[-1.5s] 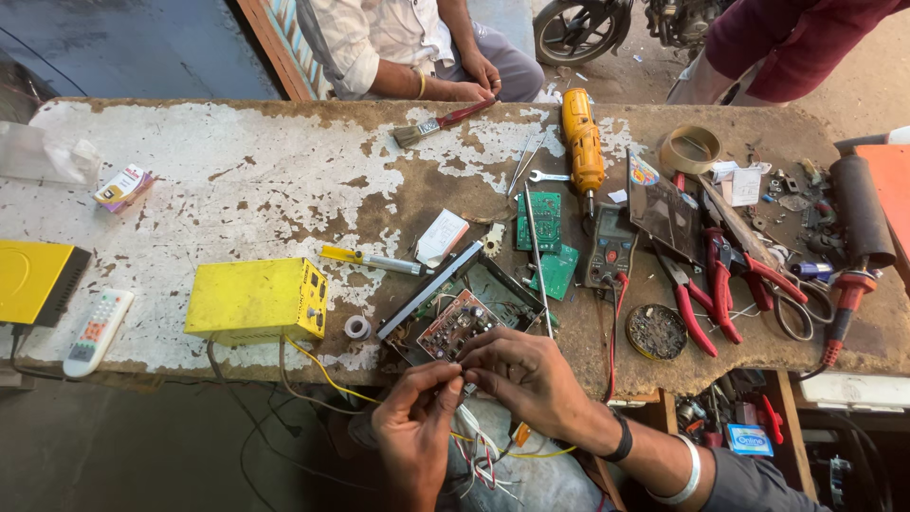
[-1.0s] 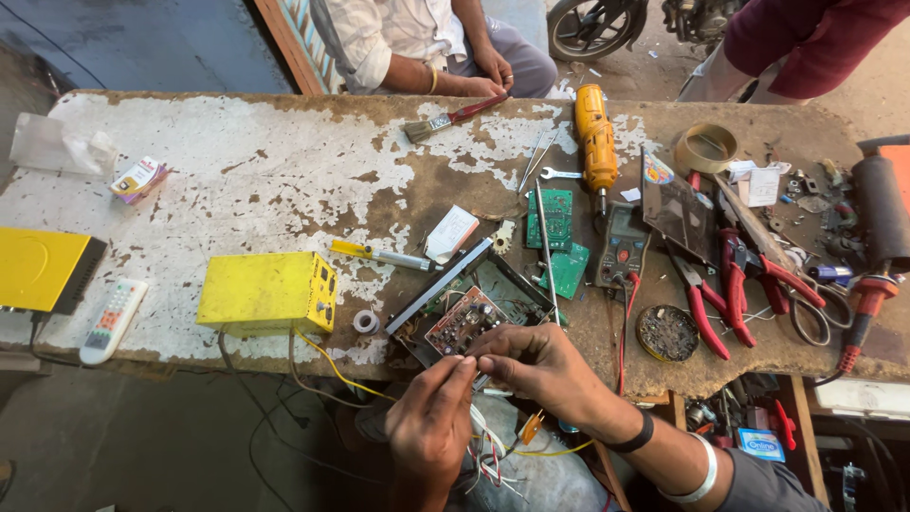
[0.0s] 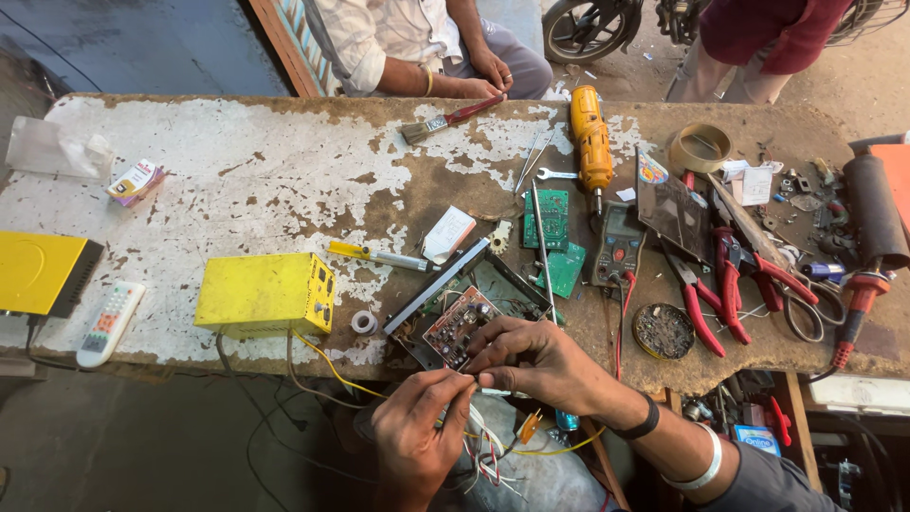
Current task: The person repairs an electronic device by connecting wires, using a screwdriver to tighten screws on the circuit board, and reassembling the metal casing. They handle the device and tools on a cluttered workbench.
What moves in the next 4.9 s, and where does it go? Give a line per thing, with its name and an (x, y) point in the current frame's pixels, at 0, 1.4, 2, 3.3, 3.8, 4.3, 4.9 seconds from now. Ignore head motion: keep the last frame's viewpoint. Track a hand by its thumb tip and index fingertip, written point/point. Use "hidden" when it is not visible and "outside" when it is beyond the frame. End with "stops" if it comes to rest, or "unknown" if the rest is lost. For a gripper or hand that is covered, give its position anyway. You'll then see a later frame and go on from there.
open metal-cased electronic device with circuit board and wires: (468, 314) (468, 314) (468, 314) (468, 314) (468, 314) (499, 335) (488, 324)
left hand: (472, 386)/(463, 374) (446, 342)/(436, 335) (474, 326)/(467, 317) (443, 322)/(441, 312) unknown
right hand: (482, 385)/(472, 374) (516, 356)/(510, 342) (489, 321)/(482, 306) (488, 342)/(484, 325) (494, 350)/(483, 345) (479, 349)/(476, 333) (494, 298)/(470, 288)

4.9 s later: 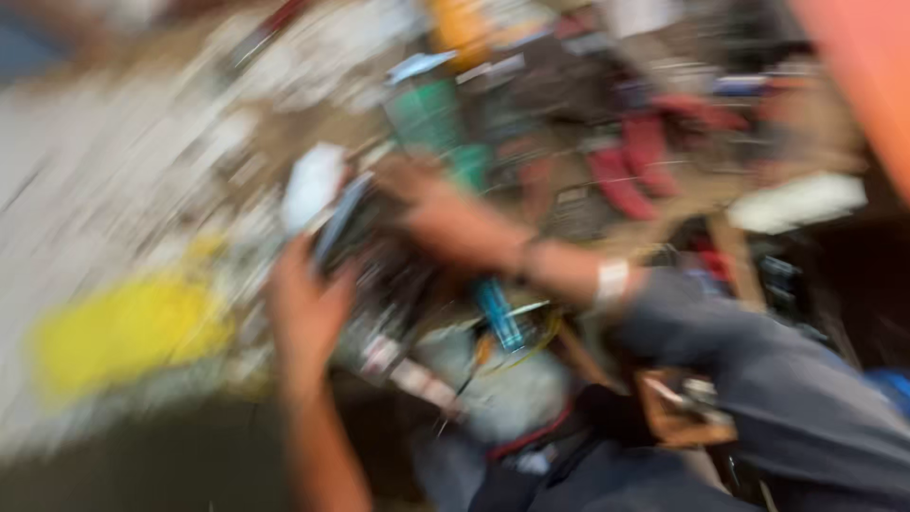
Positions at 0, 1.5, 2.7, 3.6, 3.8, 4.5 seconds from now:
left hand: (352, 266)/(322, 235) (329, 253)/(336, 255) (327, 249)/(332, 249) (342, 261)/(321, 237) (348, 260)/(326, 240) (335, 257)/(315, 241)
right hand: (401, 232)/(369, 228) (371, 244)/(350, 241) (367, 244)/(346, 250) (346, 237)/(338, 222) (347, 231)/(326, 219) (347, 235)/(319, 221)

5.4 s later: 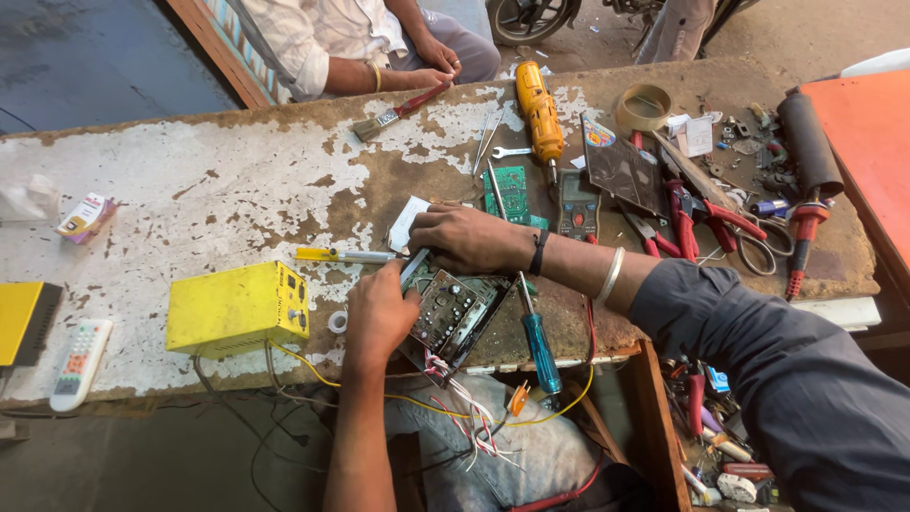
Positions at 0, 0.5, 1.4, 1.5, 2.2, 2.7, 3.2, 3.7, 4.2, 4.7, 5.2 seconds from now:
long screwdriver with teal handle: (520, 276) (520, 276) (520, 276) (520, 276) (531, 287) (558, 300) (619, 337) (600, 339) (599, 344) (584, 357) (592, 346)
left hand: (415, 289)/(404, 269) (434, 280)/(409, 273) (422, 274)/(407, 266) (421, 274)/(407, 264) (434, 270)/(410, 266) (418, 267)/(413, 263) stops
right hand: (434, 268)/(413, 246) (439, 267)/(408, 247) (440, 270)/(416, 245) (440, 269)/(420, 244) (531, 337)/(550, 283) (575, 348)/(583, 310) (691, 395)/(690, 368) (649, 381)/(646, 350) (652, 395)/(650, 361) (636, 410)/(641, 378) (661, 397)/(664, 398)

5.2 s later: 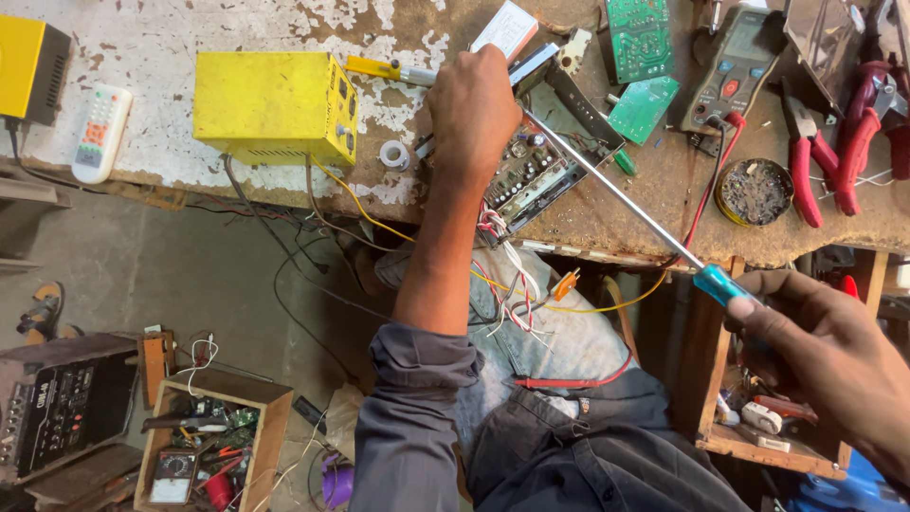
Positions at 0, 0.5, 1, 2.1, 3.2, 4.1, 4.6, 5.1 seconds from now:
long screwdriver with teal handle: (665, 236) (661, 234) (657, 235) (662, 202) (658, 189) (661, 200) (662, 208) (727, 139)
open metal-cased electronic device with circuit board and wires: (530, 148) (533, 146) (531, 148) (527, 143) (523, 139) stops
left hand: (492, 93)/(493, 90) (494, 97)/(493, 95) (492, 99)/(490, 97) (497, 95)/(487, 87) (499, 94)/(482, 89) (489, 94)/(480, 89) (493, 93)/(482, 88) (509, 88)/(479, 75)
right hand: (741, 311)/(738, 311) (741, 292)/(723, 315) (744, 283)/(728, 312) (738, 260)/(746, 271) (730, 259)/(738, 233) (717, 242)/(724, 263) (725, 228)/(710, 257) (776, 214)/(793, 198)

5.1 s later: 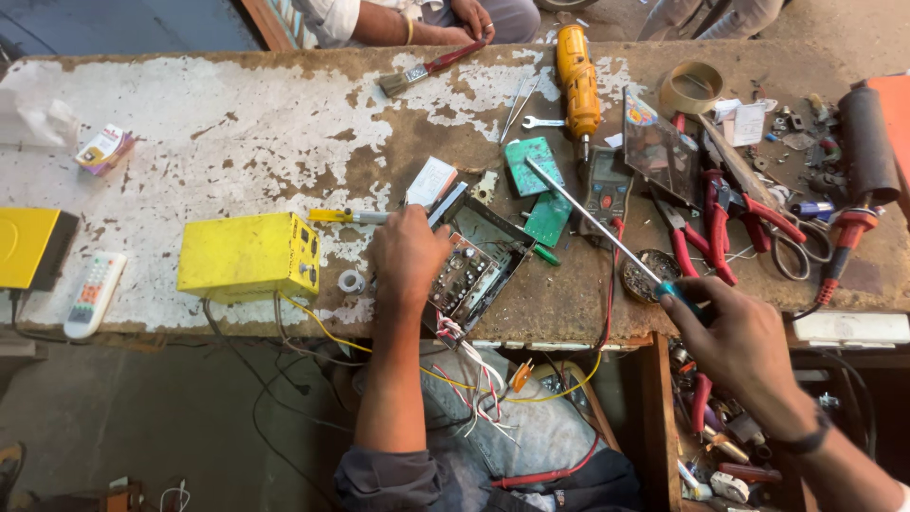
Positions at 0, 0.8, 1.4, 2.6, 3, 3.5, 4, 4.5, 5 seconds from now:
long screwdriver with teal handle: (621, 249) (576, 264) (575, 264) (575, 264) (575, 264) (575, 264) (575, 264) (580, 262) (661, 297)
open metal-cased electronic device with circuit board and wires: (461, 265) (472, 272) (472, 272) (468, 271) (464, 270) (458, 273) (466, 275) (470, 277) (478, 280)
left hand: (444, 232)/(420, 225) (446, 239)/(432, 237) (439, 231)/(435, 231) (440, 226)/(435, 230) (437, 224)/(432, 230) (435, 226)/(433, 230) (437, 228)/(432, 231) (416, 286)/(406, 271) (422, 285)/(411, 279)
right hand: (668, 304)/(679, 289) (580, 298)/(584, 283) (508, 300)/(504, 271) (497, 300)/(494, 274) (463, 281)/(458, 256) (419, 289)/(418, 278) (469, 282)/(458, 268) (612, 340)/(630, 307) (697, 391)/(710, 357)

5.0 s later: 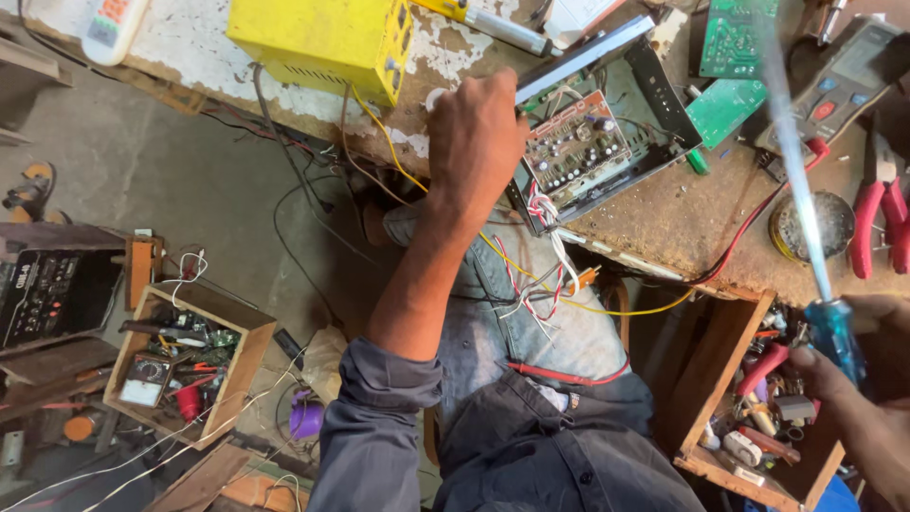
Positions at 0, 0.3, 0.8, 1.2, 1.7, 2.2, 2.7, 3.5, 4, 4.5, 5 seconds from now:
long screwdriver with teal handle: (808, 228) (711, 254) (693, 255) (688, 250) (684, 250) (667, 261) (668, 263) (832, 128) hidden hidden hidden
open metal-cased electronic device with circuit board and wires: (590, 128) (592, 129) (594, 126) (595, 126) (598, 122) (595, 120) (592, 116) (602, 106) (588, 100) stops
left hand: (516, 111)/(506, 97) (520, 112)/(509, 101) (519, 113)/(506, 104) (523, 113)/(507, 103) (527, 113)/(508, 102) (521, 99)/(507, 96) (509, 87)/(504, 92) (545, 70)/(544, 44) (542, 72)/(546, 42) (546, 64)/(559, 34) (544, 62)/(555, 32)
right hand: (798, 345)/(835, 315) (781, 339)/(808, 313) (759, 339)/(781, 305) (765, 327)/(771, 303) (760, 329)/(774, 296) (730, 352)/(738, 335) (758, 322)/(709, 337) (758, 157)/(766, 133) (613, 64)/(599, 46) (580, 75)/(576, 59) (583, 64)/(571, 50)

